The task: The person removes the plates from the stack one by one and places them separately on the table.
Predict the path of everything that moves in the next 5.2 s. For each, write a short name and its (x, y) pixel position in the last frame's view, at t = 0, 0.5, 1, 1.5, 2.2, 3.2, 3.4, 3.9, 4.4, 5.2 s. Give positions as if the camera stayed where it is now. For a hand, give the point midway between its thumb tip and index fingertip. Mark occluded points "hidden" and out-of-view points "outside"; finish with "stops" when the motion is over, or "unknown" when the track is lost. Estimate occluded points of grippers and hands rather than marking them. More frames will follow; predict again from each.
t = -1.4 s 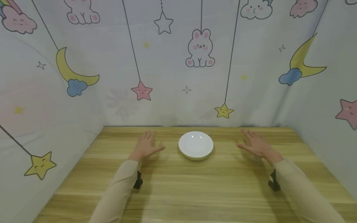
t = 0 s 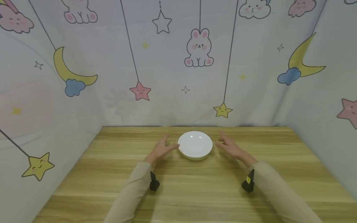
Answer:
white plate: (195, 144) (195, 144) (195, 144) (195, 145) (196, 144) (199, 144) (200, 144) (205, 140) (213, 137) (226, 137)
left hand: (171, 139) (176, 140) (179, 141) (182, 145) unknown
right hand: (214, 135) (209, 138) (203, 142) (203, 143) (203, 142) (209, 140) (208, 139) (215, 137) (223, 135) (237, 137)

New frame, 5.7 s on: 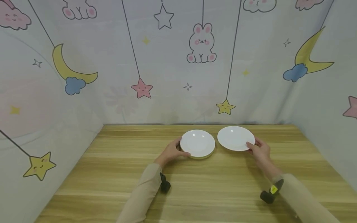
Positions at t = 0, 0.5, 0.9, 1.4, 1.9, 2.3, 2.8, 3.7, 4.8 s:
right hand: (246, 139) (247, 143) (245, 144) (245, 146) (245, 146) (245, 141) (230, 136) (207, 141) (208, 142)

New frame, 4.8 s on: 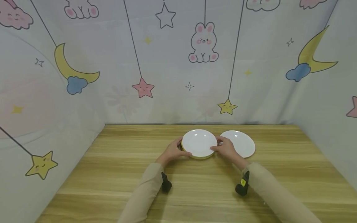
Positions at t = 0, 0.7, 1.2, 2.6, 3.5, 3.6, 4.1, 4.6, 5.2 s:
white plate: (200, 143) (203, 143) (206, 143) (230, 139) (258, 138) (261, 139) (272, 141) (275, 143) (275, 143)
right hand: (210, 142) (212, 140) (218, 141) (242, 142) (268, 144) (271, 145) (282, 148) (286, 150) (286, 151)

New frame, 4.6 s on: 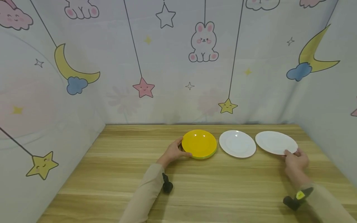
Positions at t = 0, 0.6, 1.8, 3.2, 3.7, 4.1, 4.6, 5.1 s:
right hand: (287, 150) (287, 151) (283, 151) (225, 139) (214, 143) stops

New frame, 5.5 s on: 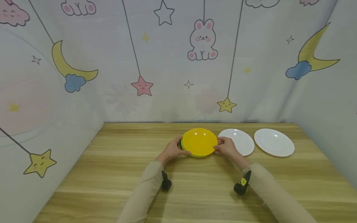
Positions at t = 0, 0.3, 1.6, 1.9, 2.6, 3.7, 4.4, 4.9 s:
yellow plate: (200, 142) (200, 142) (209, 142) (218, 145) (234, 160) (242, 175) (249, 179) (250, 178)
right hand: (211, 142) (212, 142) (222, 142) (231, 148) (248, 162) (258, 178) (265, 181) (266, 180)

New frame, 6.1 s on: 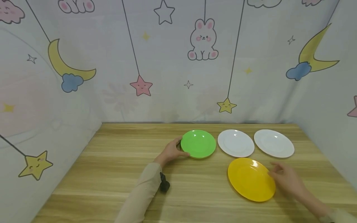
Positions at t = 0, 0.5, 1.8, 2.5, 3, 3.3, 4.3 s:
green plate: (198, 144) (198, 144) (198, 144) (197, 143) (195, 143) (193, 144) (178, 139)
left hand: (183, 145) (183, 145) (182, 143) (181, 142) (180, 141) (177, 140) (161, 137)
right hand: (264, 166) (231, 150) (210, 146) (209, 147) stops

